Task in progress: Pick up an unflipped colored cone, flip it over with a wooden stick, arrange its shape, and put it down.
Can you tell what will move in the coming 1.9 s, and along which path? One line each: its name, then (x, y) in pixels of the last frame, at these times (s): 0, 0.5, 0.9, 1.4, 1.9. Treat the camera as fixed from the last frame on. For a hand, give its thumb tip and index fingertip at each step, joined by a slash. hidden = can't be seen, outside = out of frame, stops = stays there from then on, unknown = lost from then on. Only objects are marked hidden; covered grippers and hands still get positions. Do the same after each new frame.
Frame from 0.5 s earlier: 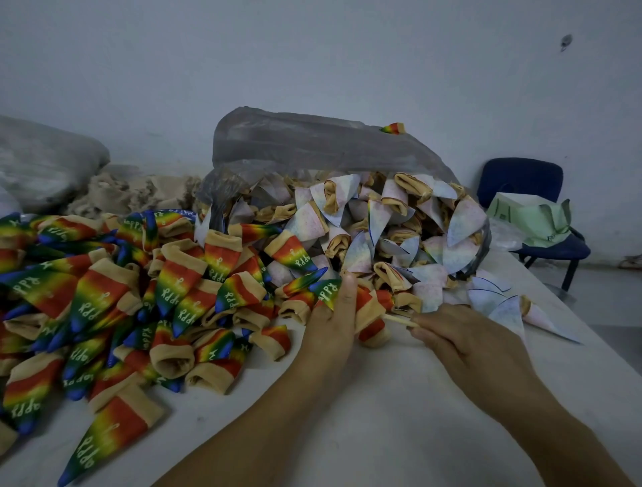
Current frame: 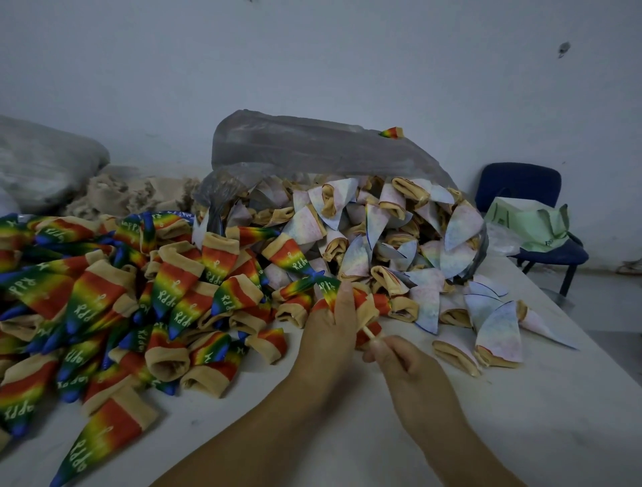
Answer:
wooden stick: (370, 335) (394, 314) (394, 316) (401, 314) (403, 319)
left hand: (341, 281)/(365, 332) (342, 283)/(365, 329) (346, 287)/(369, 302) (351, 295)/(364, 293) (351, 287)/(358, 334)
right hand: (373, 335)/(361, 359) (406, 322)/(402, 345) (412, 330)/(408, 347) (428, 328)/(424, 340) (415, 332)/(410, 341)

